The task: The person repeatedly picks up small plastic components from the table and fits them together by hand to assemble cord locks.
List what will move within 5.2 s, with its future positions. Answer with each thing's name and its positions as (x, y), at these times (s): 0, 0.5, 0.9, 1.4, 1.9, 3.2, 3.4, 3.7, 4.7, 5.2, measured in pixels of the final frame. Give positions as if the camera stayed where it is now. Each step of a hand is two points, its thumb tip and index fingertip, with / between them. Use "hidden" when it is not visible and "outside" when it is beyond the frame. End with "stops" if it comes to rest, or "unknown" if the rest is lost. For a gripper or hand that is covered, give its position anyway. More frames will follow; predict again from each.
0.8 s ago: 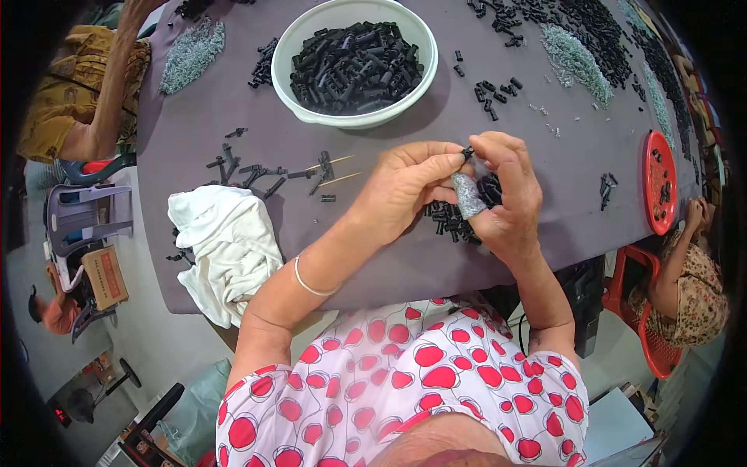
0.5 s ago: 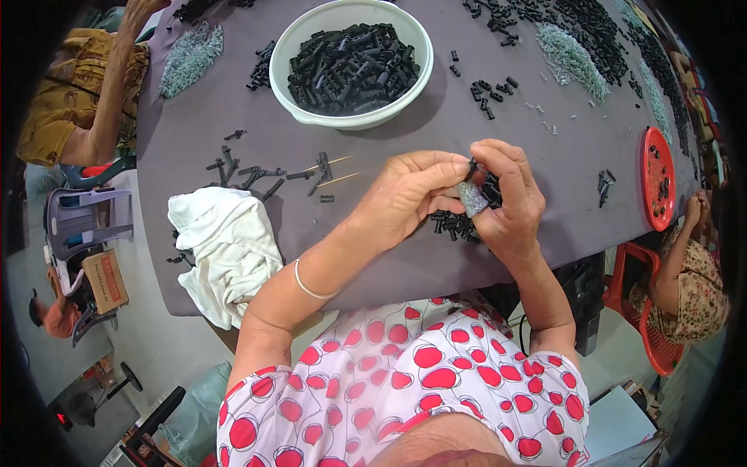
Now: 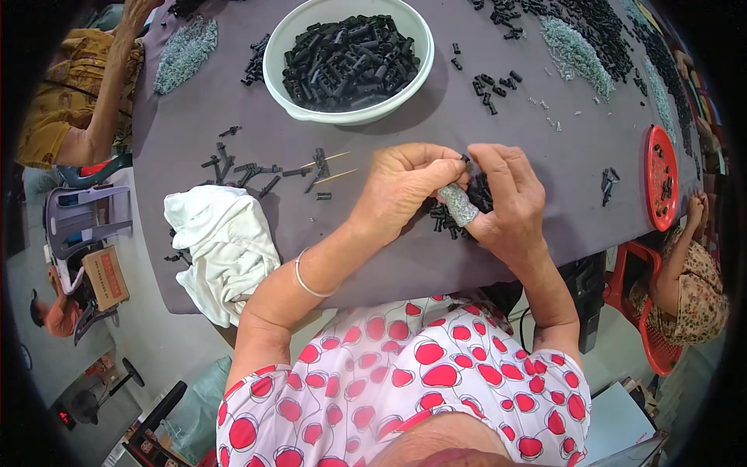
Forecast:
black plastic cord lock: (466, 160) (468, 169) (473, 163) (481, 121) hidden hidden hidden hidden hidden hidden
small black cord lock plunger: hidden hidden hidden hidden hidden hidden hidden hidden (457, 182) (456, 162)
left hand: (452, 163)/(462, 167) (460, 169)/(465, 174) (440, 151)/(446, 149) (443, 157)/(448, 158) (447, 153)/(451, 152) (429, 150)/(431, 150) (436, 152)/(439, 151) (438, 157)/(441, 152) (456, 190)/(457, 175) (451, 176)/(451, 161)
right hand: (465, 186)/(475, 148) (457, 189)/(467, 157) (469, 176)/(481, 148) (475, 139)/(478, 101) (478, 153)/(483, 92) outside (645, 282)/(667, 264) (515, 116)/(511, 84) (513, 157)/(504, 134) (516, 107)/(508, 88)

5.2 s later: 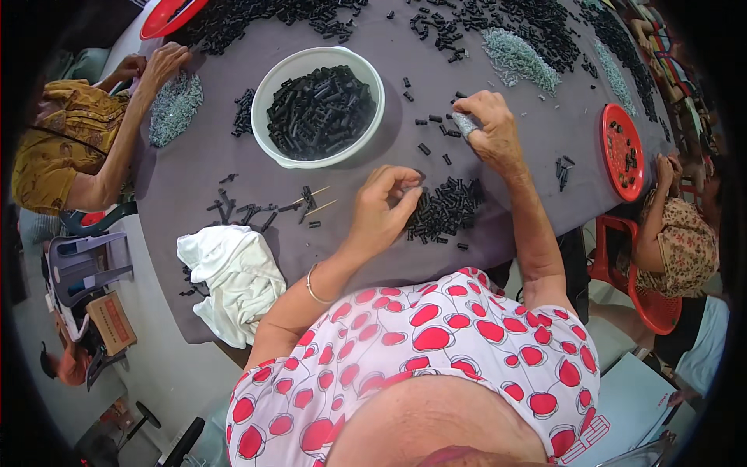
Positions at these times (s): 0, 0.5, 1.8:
left hand: (415, 194)/(414, 181) (410, 190)/(409, 180) (416, 193)/(430, 197)
right hand: (465, 123)/(455, 108) (441, 138)/(440, 127) (427, 208)/(425, 187)

